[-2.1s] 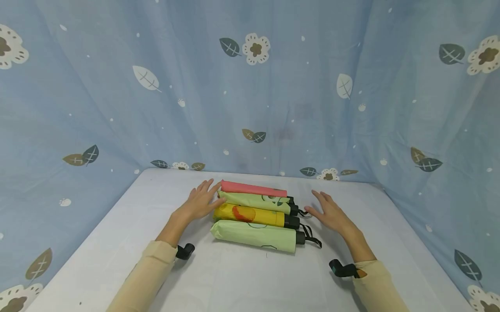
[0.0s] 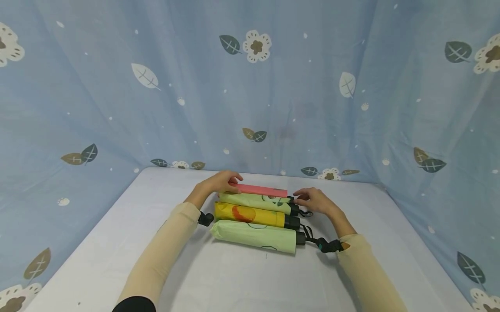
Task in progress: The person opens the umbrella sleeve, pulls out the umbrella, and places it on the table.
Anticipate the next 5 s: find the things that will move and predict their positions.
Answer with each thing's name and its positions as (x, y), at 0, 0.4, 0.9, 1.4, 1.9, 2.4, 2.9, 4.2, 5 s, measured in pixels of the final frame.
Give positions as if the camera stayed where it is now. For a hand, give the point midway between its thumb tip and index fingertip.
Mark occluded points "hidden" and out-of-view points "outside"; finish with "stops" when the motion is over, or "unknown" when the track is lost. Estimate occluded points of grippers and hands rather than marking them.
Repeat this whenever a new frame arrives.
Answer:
pink umbrella sleeve: (254, 189) (254, 189) (254, 189) (254, 188) (254, 189) (253, 186) (256, 185) (259, 182) (259, 180)
black folded umbrella with yellow tip: (290, 198) (290, 198) (291, 195) (291, 193) (292, 192) (292, 189) (293, 188) (300, 183) (301, 181)
right hand: (294, 199) (293, 198) (288, 198) (288, 195) (288, 194) (289, 190) (291, 187) (295, 182) (297, 181)

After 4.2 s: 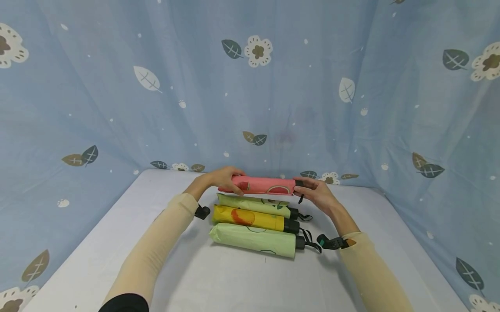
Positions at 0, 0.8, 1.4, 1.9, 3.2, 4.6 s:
black folded umbrella with yellow tip: (299, 186) (301, 184) (302, 183) (302, 183) (306, 182) (313, 185)
right hand: (294, 185) (296, 184) (298, 182) (303, 179) (323, 178) (346, 184)

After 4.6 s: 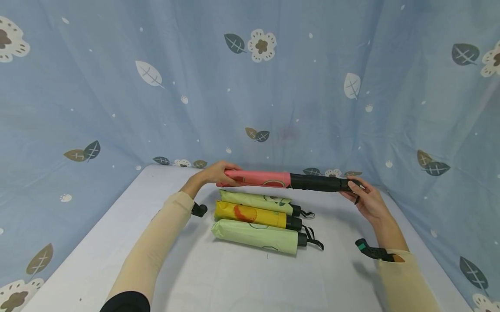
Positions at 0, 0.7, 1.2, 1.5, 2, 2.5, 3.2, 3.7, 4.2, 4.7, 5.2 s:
black folded umbrella with yellow tip: (316, 183) (324, 186) (328, 192) (332, 194) (331, 197) (331, 199) (331, 201) stops
left hand: (238, 179) (238, 181) (237, 182) (237, 183) (239, 183) (238, 183) (238, 182) (238, 183) (238, 186) (240, 189) (239, 196)
right hand: (350, 181) (361, 186) (365, 191) (368, 194) (367, 197) (365, 197) (364, 201) (363, 203) (363, 204) (364, 203) (364, 199)

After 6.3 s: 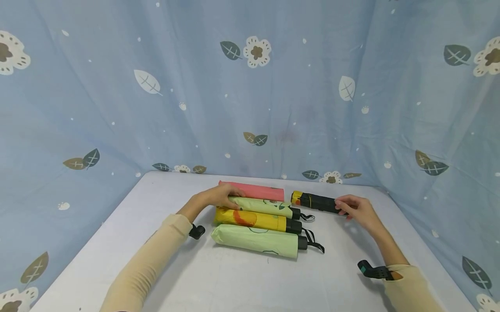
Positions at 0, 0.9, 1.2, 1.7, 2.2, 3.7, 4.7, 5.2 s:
black folded umbrella with yellow tip: (296, 213) (296, 213) (296, 212) (301, 202) (299, 201) (302, 205) stops
right hand: (336, 204) (320, 209) (319, 210) (313, 207) (304, 201) (298, 203) (304, 202) (306, 200)

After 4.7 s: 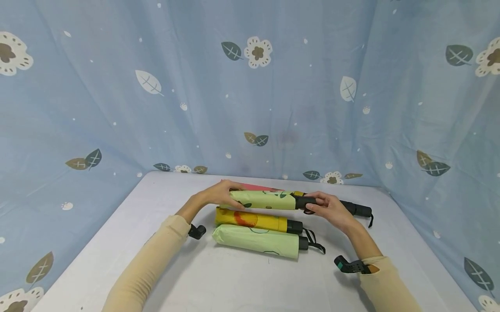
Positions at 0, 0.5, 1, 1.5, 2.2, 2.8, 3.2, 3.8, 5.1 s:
black folded umbrella with yellow tip: (302, 203) (305, 202) (303, 203) (305, 203) (309, 203) (313, 205) (317, 206) (323, 210) (330, 217)
left hand: (245, 203) (246, 199) (244, 200) (243, 202) (241, 201) (239, 198) (237, 198) (233, 199) (232, 199)
right hand: (305, 203) (307, 201) (306, 200) (311, 201) (322, 202) (332, 203) (339, 205) (355, 209) (368, 221)

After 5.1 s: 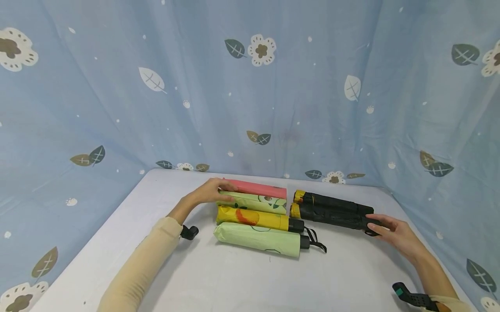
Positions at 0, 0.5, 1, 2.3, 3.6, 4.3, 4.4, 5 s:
black folded umbrella with yellow tip: (332, 217) (332, 217) (333, 218) (346, 223) stops
umbrella in yellow sleeve with orange print: (259, 219) (259, 219) (259, 219) (259, 219) (259, 218) (263, 214) stops
left hand: (234, 197) (230, 195) (231, 197) (240, 216) (242, 218) (244, 214) stops
right hand: (370, 221) (370, 223) (371, 225) (361, 213) (319, 221) (306, 218) (304, 218) (302, 215)

